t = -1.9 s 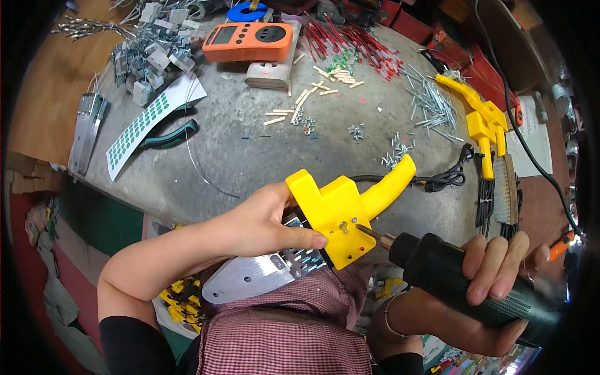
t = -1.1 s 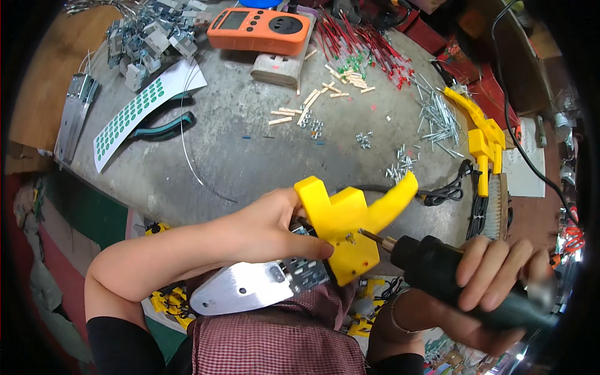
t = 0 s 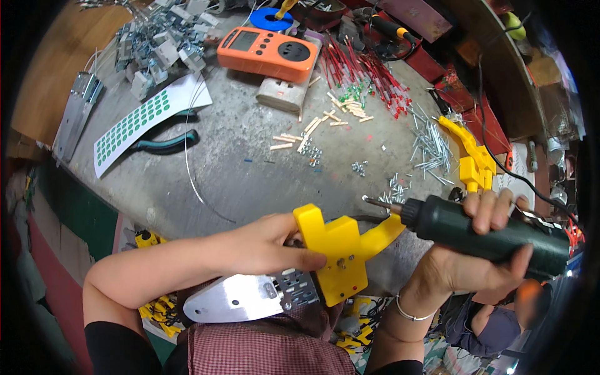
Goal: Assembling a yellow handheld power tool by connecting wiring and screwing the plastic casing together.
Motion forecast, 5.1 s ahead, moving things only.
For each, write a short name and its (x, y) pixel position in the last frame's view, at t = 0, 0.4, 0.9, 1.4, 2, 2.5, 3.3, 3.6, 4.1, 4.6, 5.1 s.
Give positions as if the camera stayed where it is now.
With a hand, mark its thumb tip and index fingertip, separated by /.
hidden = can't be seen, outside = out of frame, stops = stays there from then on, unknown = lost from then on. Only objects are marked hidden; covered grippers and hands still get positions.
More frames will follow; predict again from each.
yellow power tool with metal plate: (314, 272) (316, 270) (318, 272) (322, 273) (344, 269) (297, 250) (305, 260) (301, 260) (308, 258) (306, 253) (307, 253)
dark green electric screwdriver: (476, 232) (454, 291) (448, 300) (417, 334) (469, 247) stops
black power cord: (428, 220) (428, 220) (428, 220) (428, 220) (428, 220) (419, 220) (436, 237) (432, 237) (447, 234) (412, 273) (408, 280)
left hand: (327, 263)/(333, 244) (333, 252)/(332, 243) (336, 257)/(334, 244) (332, 266)/(332, 232) (320, 288)/(344, 247) (260, 281)/(290, 268) (299, 300)/(324, 246) (299, 281)/(320, 219) (286, 272)/(329, 210) (287, 280)/(343, 239) (312, 287)/(309, 272)
right hand: (528, 253)/(519, 196) (515, 312)/(516, 255) (504, 328)/(510, 263) outside/(475, 349) (468, 248)/(483, 244) (424, 245)/(436, 222) (342, 257)/(343, 224) (330, 251)/(323, 232) (371, 270)/(375, 233) (395, 289)/(406, 272) (391, 286)/(399, 273)

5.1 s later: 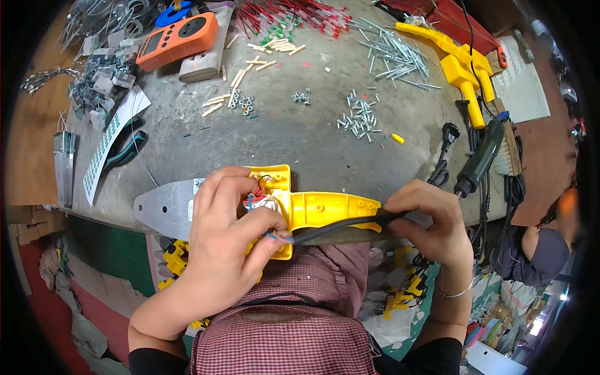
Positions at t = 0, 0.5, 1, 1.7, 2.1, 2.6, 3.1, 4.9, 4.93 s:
yellow power tool with metal plate: (264, 208) (261, 212) (255, 209) (256, 217) (252, 219) (257, 211) (256, 211) (232, 210) (232, 210)
yellow plastic casing cover: (457, 49) (457, 49) (457, 49) (457, 49) (457, 53) (472, 131) (546, 184) (293, 217) (293, 217)
black power cord: (412, 214) (413, 216) (430, 191) (451, 189) (443, 193) stops
left hand: (282, 246)/(273, 229) (287, 244)/(273, 228) (288, 248)/(290, 207) (274, 262)/(283, 233) (271, 245)/(285, 230) (271, 241)/(295, 210) (269, 237)/(293, 204) (239, 250)/(256, 211) (240, 250)/(257, 213)
right hand: (390, 226)/(392, 207) (382, 241)/(380, 202) (335, 220)/(338, 204) (313, 225)/(324, 217) (410, 35)/(400, 19) (501, 123)/(506, 115) (519, 192)/(506, 140) (325, 221)/(340, 211) (321, 221)/(339, 211)

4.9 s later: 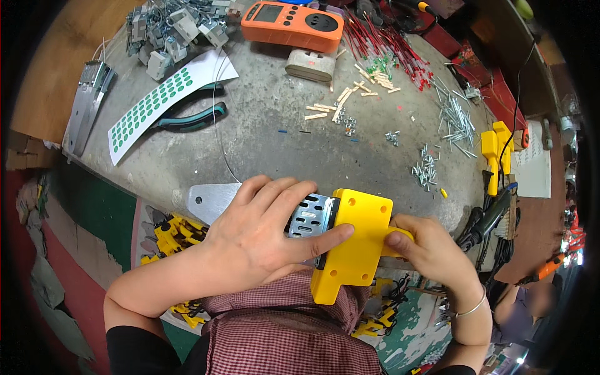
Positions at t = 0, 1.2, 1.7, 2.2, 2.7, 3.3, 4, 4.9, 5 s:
yellow power tool with metal plate: (323, 223) (351, 242) (366, 216) (349, 225) (349, 235) stops
yellow plastic casing cover: (361, 239) (383, 238) (388, 222) (366, 233) (371, 238) stops
left hand: (309, 261)/(346, 231) (363, 235)/(363, 177) (335, 270)/(370, 249) (324, 279)/(346, 275) (406, 177)/(416, 172) (403, 162)/(411, 159) (357, 202)/(366, 188) (386, 193)/(387, 181) (390, 185)/(391, 179)
right hand: (382, 247)/(392, 241) (392, 256)/(415, 233) (408, 197)/(426, 232) (389, 231)/(393, 237) (422, 197)/(426, 180) (438, 207)/(437, 200) (401, 233)/(406, 221) (380, 299)/(385, 290) (381, 297)/(386, 287)

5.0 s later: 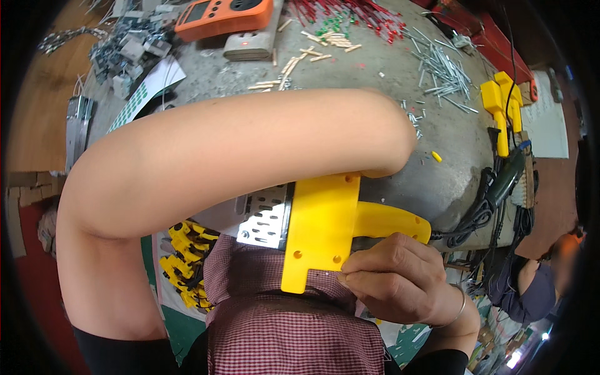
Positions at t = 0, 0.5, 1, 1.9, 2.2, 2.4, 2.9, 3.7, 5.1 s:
yellow power tool with metal plate: (298, 219) (298, 219) (298, 219) (302, 207) (317, 213) (311, 223) (311, 223) (300, 234) (299, 238)
yellow plastic casing cover: (328, 221) (328, 221) (328, 221) (324, 213) (326, 217) (327, 222) (327, 222) (323, 233) (318, 236)
left hand: (359, 156)/(362, 149) (295, 251)/(300, 242) (284, 276)/(288, 264) (273, 245)/(283, 220) (302, 220)/(324, 197) (358, 170)/(375, 156) (440, 114)/(444, 111) (383, 193)/(416, 183) (334, 212)/(354, 203)
right hand: (349, 289)/(348, 279) (429, 169)/(430, 162) (426, 105)/(426, 99) (428, 233)/(430, 223) (413, 249)/(413, 244) (465, 190)/(463, 176) (469, 133)/(469, 128) (385, 276)/(393, 272) (496, 208)/(508, 198)

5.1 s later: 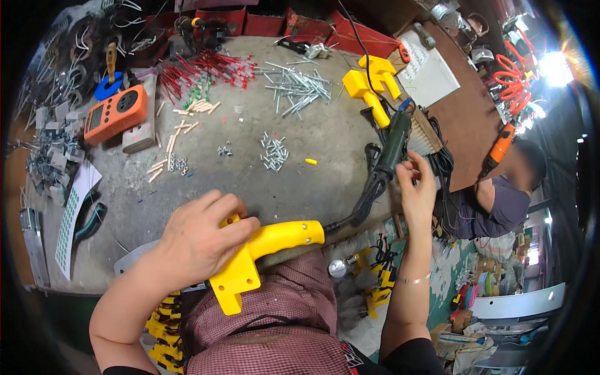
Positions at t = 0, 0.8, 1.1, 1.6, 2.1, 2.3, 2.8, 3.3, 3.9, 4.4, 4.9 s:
yellow power tool with metal plate: (225, 267) (205, 233) (203, 233) (208, 239) (209, 236) (208, 239) (211, 236) (224, 237) (231, 249) (221, 232) (221, 233)
dark green electric screwdriver: (394, 145) (433, 220) (410, 218) (394, 243) (406, 211) (400, 212) (409, 186) (366, 181) (343, 180) (396, 258) (384, 242)
yellow plastic casing cover: (240, 261) (223, 229) (224, 229) (228, 233) (229, 230) (227, 233) (231, 231) (242, 230) (245, 237) (239, 224) (239, 218)
left hand: (241, 238)/(251, 225) (216, 259)/(184, 196) (213, 257)/(185, 198) (218, 262)/(188, 204) (216, 257)/(194, 197) (217, 260)/(195, 202) (221, 252)/(199, 198) (229, 256)/(207, 200) (232, 254)/(205, 211) (226, 245)/(196, 208) (227, 245)/(196, 209)
right hand: (395, 168)/(404, 153) (489, 240)/(455, 154) (448, 259)/(417, 175) (391, 294)/(393, 223) (429, 241)/(405, 173) (406, 247)/(390, 173) (437, 224)/(398, 127) (325, 291)/(273, 139) (245, 360)/(200, 169) (427, 365)/(379, 297) (355, 371)/(357, 290)

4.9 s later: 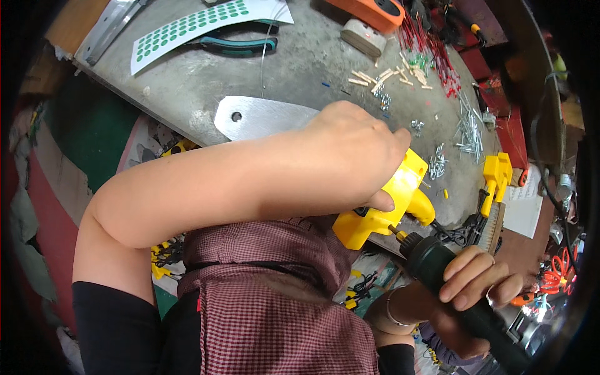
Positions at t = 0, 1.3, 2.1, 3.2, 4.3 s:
yellow power tool with metal plate: (370, 187) (344, 176) (349, 182) (347, 185) (367, 170)
dark green electric screwdriver: (461, 295) (485, 226) (460, 206) (449, 213) (441, 254)
yellow plastic casing cover: (397, 192) (373, 185) (378, 191) (376, 197) (385, 182)
left hand: (378, 204)/(383, 153) (366, 117)/(364, 111) (339, 152)/(337, 147) (342, 162)/(350, 152) (361, 124)/(371, 119)
right hand: (456, 365)/(495, 311) (517, 238)/(514, 217) (493, 207)/(485, 193) (487, 209)/(476, 199) (481, 265)/(479, 245)

